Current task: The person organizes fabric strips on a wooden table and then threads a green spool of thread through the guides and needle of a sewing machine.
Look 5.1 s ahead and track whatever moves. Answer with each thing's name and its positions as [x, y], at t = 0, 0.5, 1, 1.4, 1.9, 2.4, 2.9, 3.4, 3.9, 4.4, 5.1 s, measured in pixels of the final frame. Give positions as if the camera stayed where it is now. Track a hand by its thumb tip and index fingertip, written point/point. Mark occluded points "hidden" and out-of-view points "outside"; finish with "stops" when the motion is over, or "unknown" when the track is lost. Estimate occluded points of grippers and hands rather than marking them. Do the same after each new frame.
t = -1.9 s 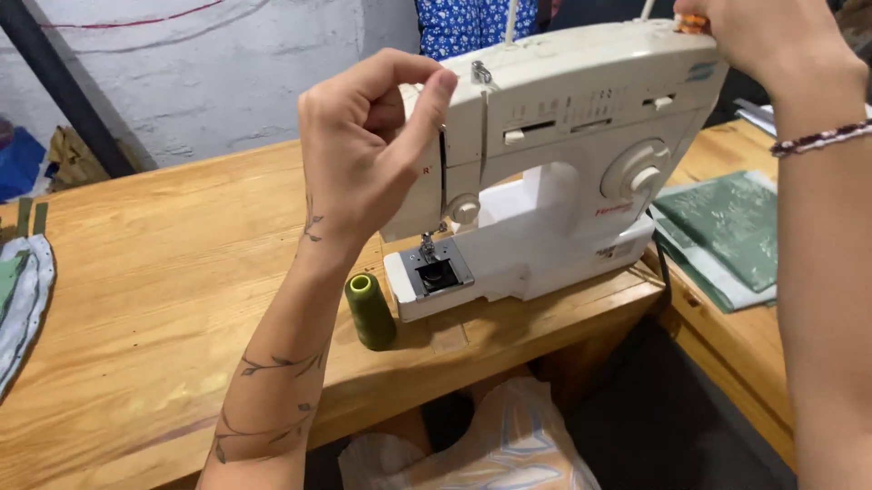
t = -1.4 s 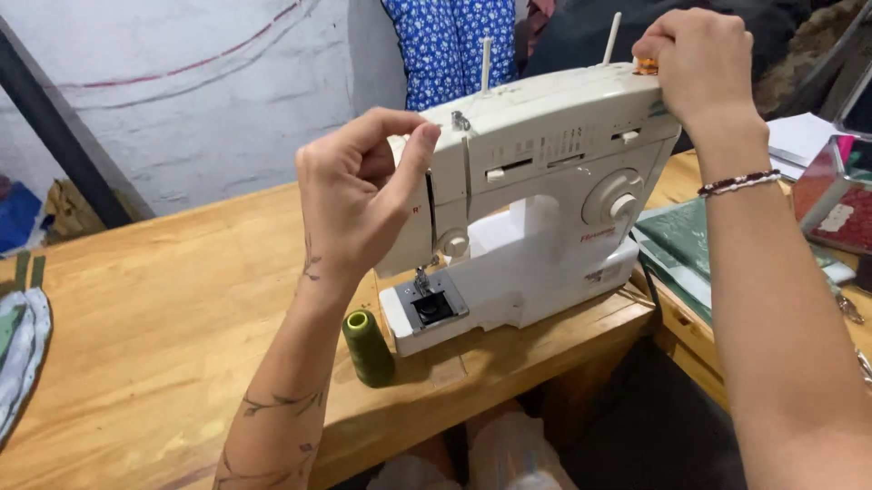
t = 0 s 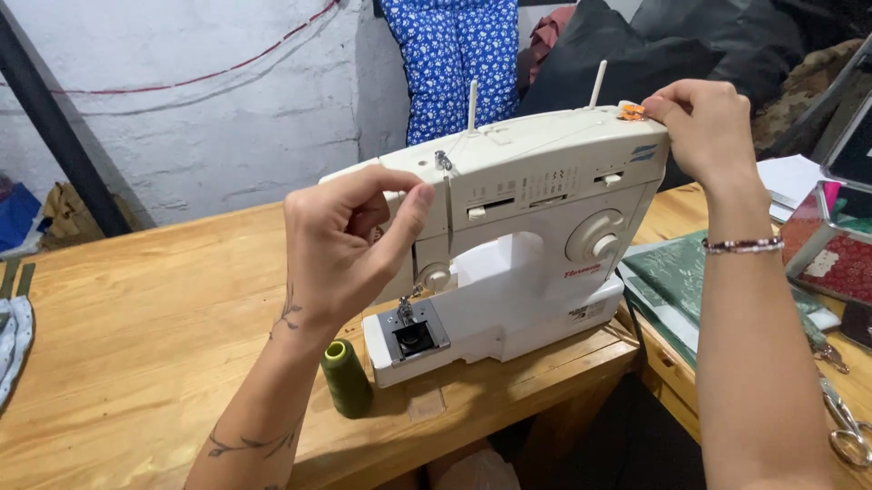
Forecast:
thin green thread strand: [490, 162] [500, 141] [494, 141] [474, 139] [436, 171] stops
left hand: [426, 188]/[425, 202] [424, 206]/[426, 213] [398, 181]/[401, 190] [393, 187]/[396, 195] [327, 156]/[346, 176] [329, 154]/[345, 176] [330, 153]/[345, 177] [329, 151]/[344, 177] [326, 152]/[340, 178] stops
right hand: [654, 102]/[646, 111] [635, 218]/[618, 220] [572, 263]/[561, 263] [505, 135]/[513, 116] [692, 187]/[670, 190] [702, 208]/[677, 214] [694, 213]/[669, 221] [696, 218]/[669, 224] [701, 219]/[671, 227] [705, 222]/[679, 230] [708, 229]/[681, 236]

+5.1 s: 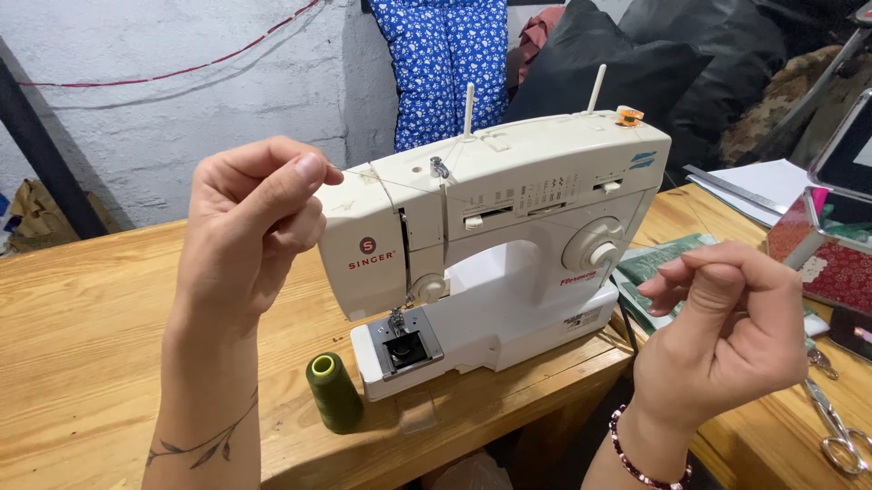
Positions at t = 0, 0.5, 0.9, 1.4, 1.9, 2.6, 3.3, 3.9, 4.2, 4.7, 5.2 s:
left hand: [313, 163]/[330, 190] [317, 165]/[331, 194] [312, 165]/[327, 195] [316, 163]/[330, 191] [317, 164]/[331, 192] [329, 170]/[342, 193] [333, 174]/[350, 193] stops

